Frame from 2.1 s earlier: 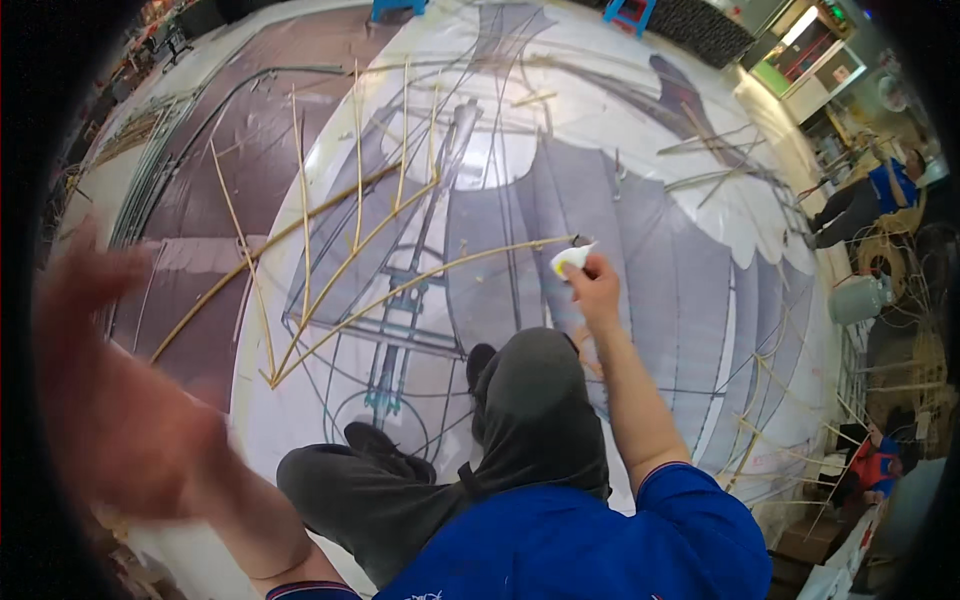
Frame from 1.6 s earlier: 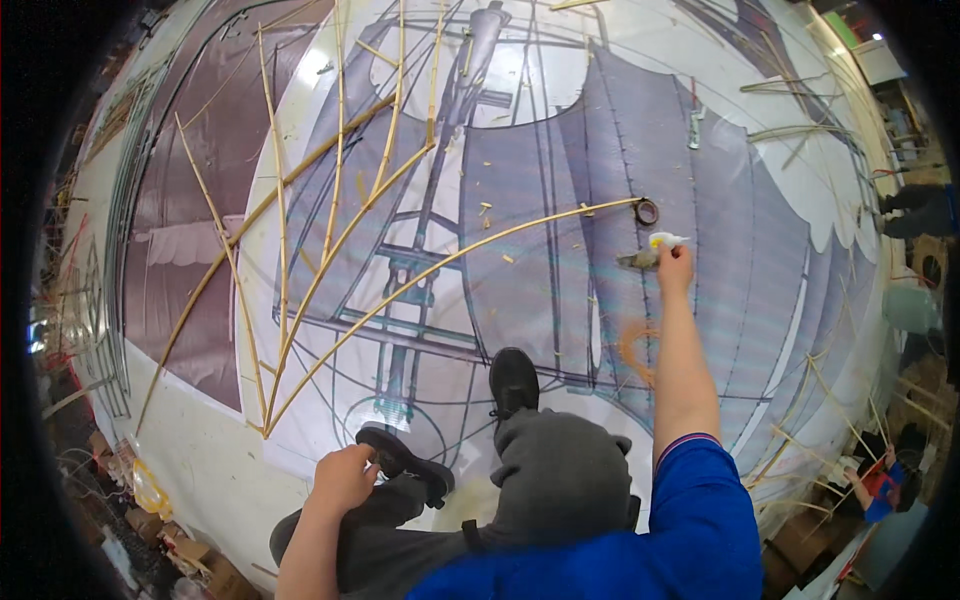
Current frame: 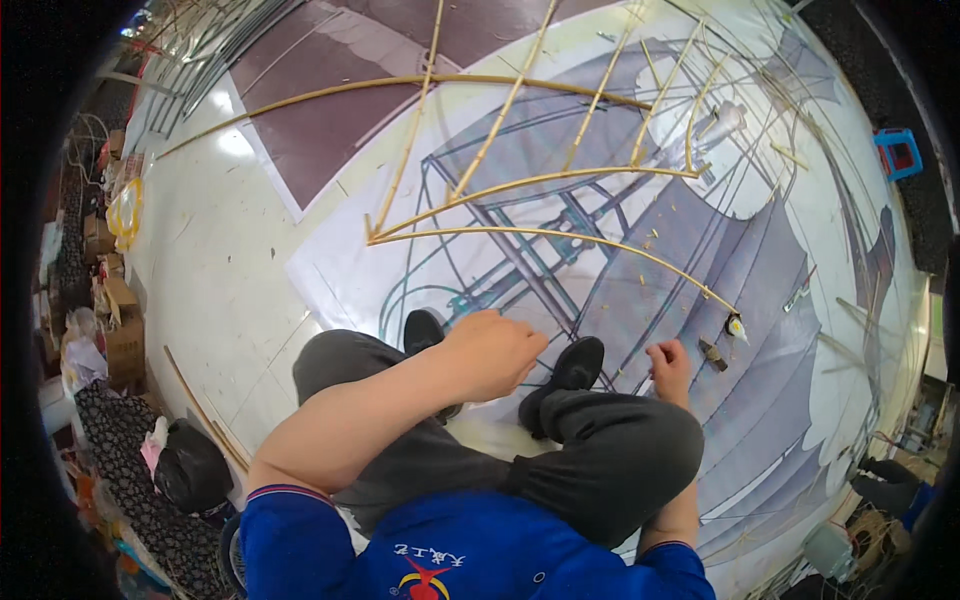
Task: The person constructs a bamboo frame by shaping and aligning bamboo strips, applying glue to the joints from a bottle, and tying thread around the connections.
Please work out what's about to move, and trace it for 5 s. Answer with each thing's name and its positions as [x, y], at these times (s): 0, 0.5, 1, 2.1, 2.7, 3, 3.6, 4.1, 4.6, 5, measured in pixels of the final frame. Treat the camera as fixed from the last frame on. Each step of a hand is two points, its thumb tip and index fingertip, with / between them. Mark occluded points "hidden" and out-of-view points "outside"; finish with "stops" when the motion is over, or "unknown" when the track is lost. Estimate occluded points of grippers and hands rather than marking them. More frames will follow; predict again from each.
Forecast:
ribbed bamboo frame: [579, 138] [579, 138] [579, 138] [569, 127] [567, 124] [565, 127] [568, 131] [568, 141] [550, 166] [552, 190]
left hand: [532, 365]/[527, 352] [519, 361]/[519, 342] [491, 353]/[496, 338] [482, 200]/[508, 202] [490, 178]/[514, 178] [488, 177]/[513, 174] [476, 179]/[501, 182] [469, 188]/[492, 192] [437, 214]/[465, 220] [423, 238]/[452, 245]
right hand: [654, 347]/[654, 352] [603, 331]/[611, 324] [513, 349]/[518, 339] [528, 347]/[537, 337] [533, 335]/[542, 326] [535, 334]/[545, 326] [535, 331]/[544, 323] [611, 220]/[619, 206] [571, 219]/[573, 209] [556, 255]/[565, 248]

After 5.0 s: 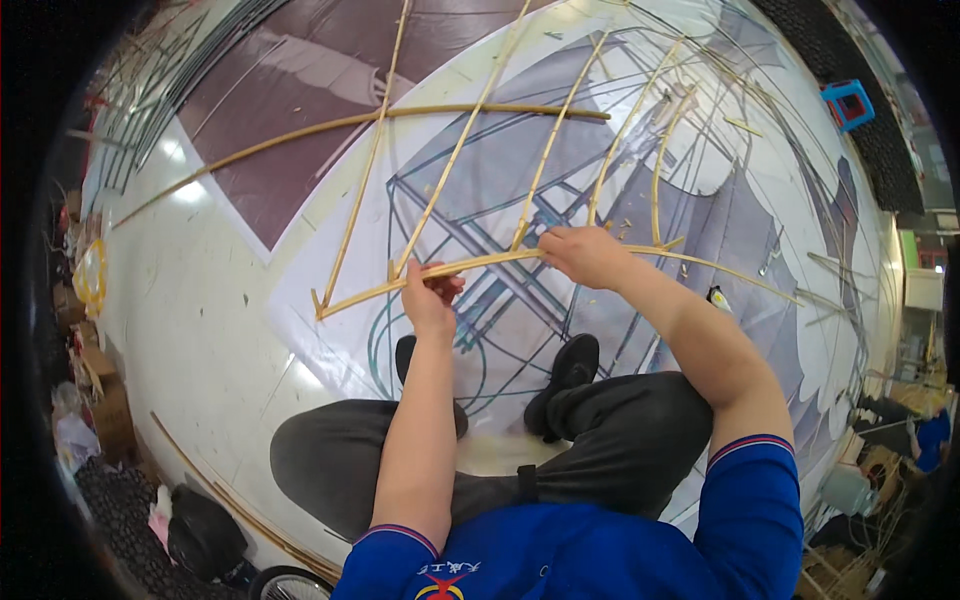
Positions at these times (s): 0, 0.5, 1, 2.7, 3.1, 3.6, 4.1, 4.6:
ribbed bamboo frame: [533, 195] [565, 204] [556, 204] [565, 204] [562, 204] [556, 204] [569, 198] [565, 203]
left hand: [408, 261]/[438, 264] [432, 265]/[462, 272] [426, 265]/[453, 269] [455, 266]/[467, 270] [465, 262]/[477, 269] [454, 268]/[471, 276] [450, 265]/[466, 268] [454, 265]/[465, 266]
right hand: [546, 260]/[553, 251] [572, 273]/[581, 264] [561, 261]/[565, 254] [575, 262]/[579, 256] [585, 260]/[581, 251] [578, 260]/[576, 256] stops

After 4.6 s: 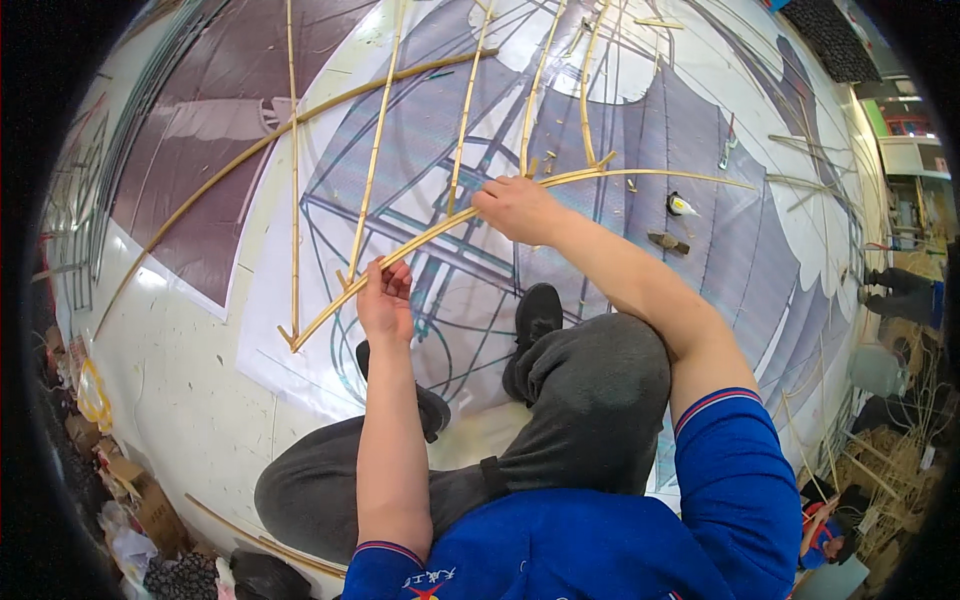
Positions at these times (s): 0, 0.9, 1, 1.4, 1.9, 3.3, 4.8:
ribbed bamboo frame: [458, 159] [462, 144] [465, 140] [442, 158] [432, 151] [444, 161] [444, 140]
bundle of orange thread: hidden hidden hidden [652, 322] [652, 322] [645, 300] [592, 314]
left hand: [368, 263]/[382, 259] [377, 257]/[388, 253] [379, 255]/[389, 253] [362, 252]/[373, 254] [346, 253]/[365, 250] stops
right hand: [485, 217]/[487, 207] [597, 391]/[598, 390] [588, 399]/[589, 398] [571, 390]/[571, 388] [594, 372]/[595, 371] [630, 318]/[637, 313] [591, 348]/[592, 349]

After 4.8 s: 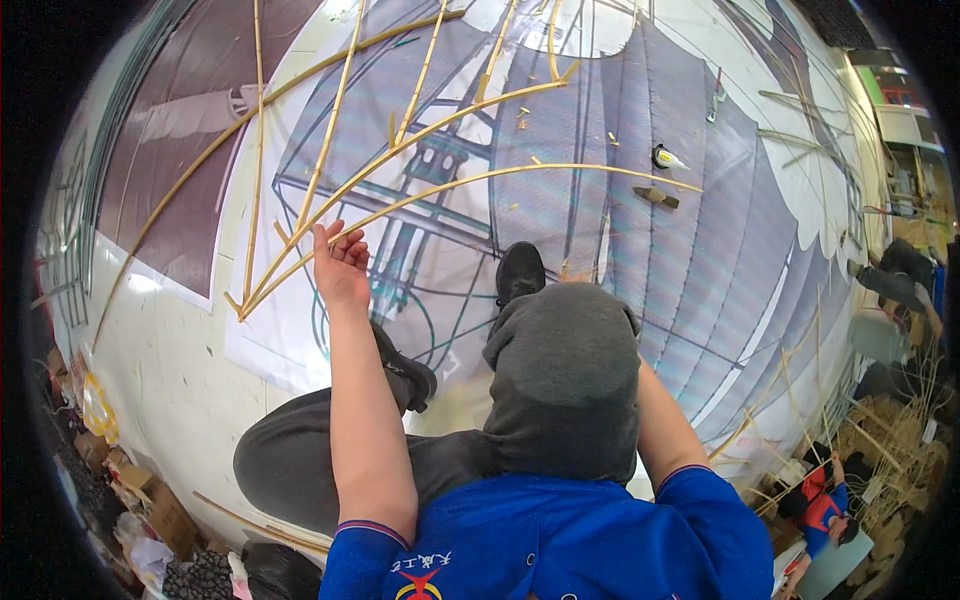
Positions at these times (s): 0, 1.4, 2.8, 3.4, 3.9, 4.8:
ribbed bamboo frame: [411, 105] [420, 74] stops
bundle of orange thread: [576, 273] [674, 191] [478, 289] [530, 244] [706, 258] [733, 273]
left hand: [314, 227]/[341, 224] [501, 182]/[497, 183] [369, 239]/[381, 212] [387, 216]/[414, 215] [555, 176]/[555, 170] [373, 149]/[378, 152]
right hand: [577, 309]/[579, 310] [712, 156]/[702, 168] [504, 196]/[512, 207] [544, 151]/[558, 152] [701, 222]/[698, 227] [752, 246]/[742, 249]

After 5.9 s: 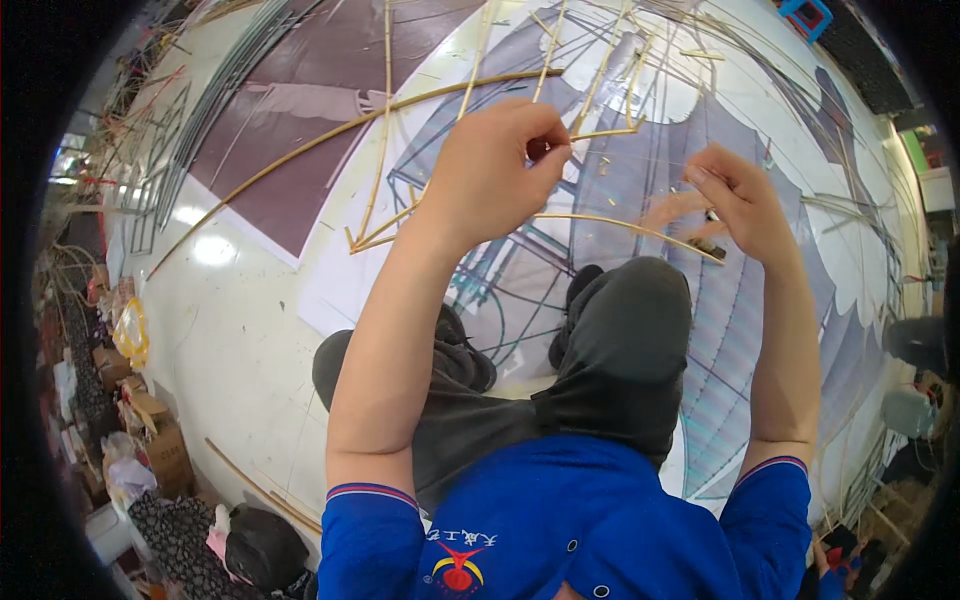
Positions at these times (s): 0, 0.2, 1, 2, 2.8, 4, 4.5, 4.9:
bundle of orange thread: [681, 213] [678, 215] [667, 239] [695, 334] hidden hidden hidden hidden
left hand: [565, 155]/[557, 148] [558, 149]/[554, 141] [519, 147]/[511, 143] [592, 34]/[577, 35] outside [294, 192]/[299, 190] [342, 270]/[344, 272] [377, 255]/[382, 257]
right hand: [693, 174]/[694, 181] [689, 177]/[687, 188] [683, 204]/[682, 211] [697, 315]/[705, 303] [655, 66]/[640, 86] [545, 147]/[540, 167] [470, 148]/[467, 159] [444, 162]/[441, 171]

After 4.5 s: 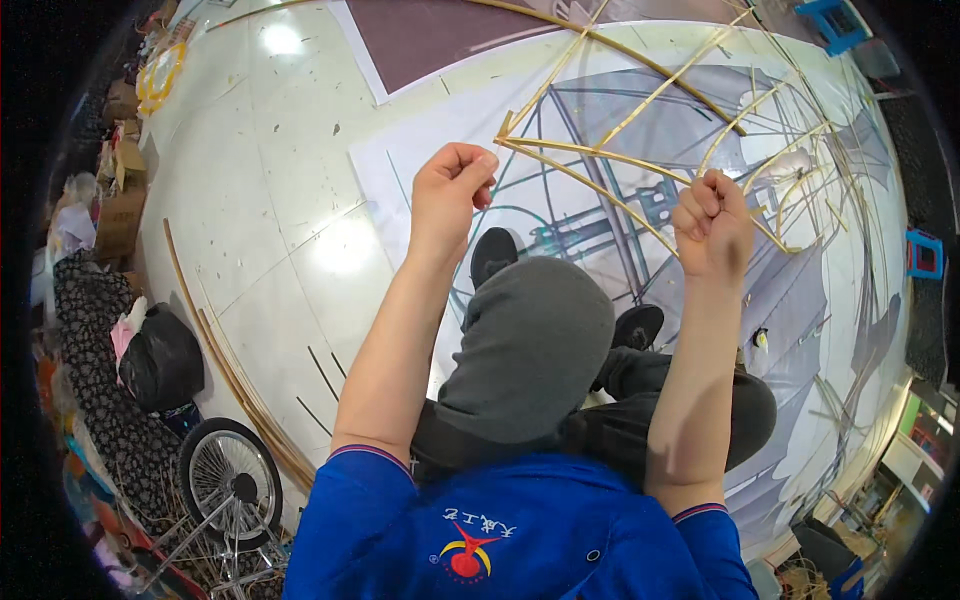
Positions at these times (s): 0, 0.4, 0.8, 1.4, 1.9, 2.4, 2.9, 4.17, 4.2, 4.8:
left hand: [489, 158]/[487, 161] [527, 170]/[529, 175] [558, 152]/[560, 155] [591, 167]/[593, 172] [592, 177]/[595, 182] [608, 182]/[606, 191] [546, 225]/[537, 228] [586, 186]/[598, 186] [587, 187]/[598, 190] [579, 206]/[575, 206]
right hand: [716, 173]/[711, 180] [675, 153]/[667, 159] [665, 141]/[653, 144] [652, 137]/[639, 136] [656, 134]/[646, 134] [665, 127]/[654, 126] [705, 174]/[693, 179] [600, 189]/[602, 194] stops

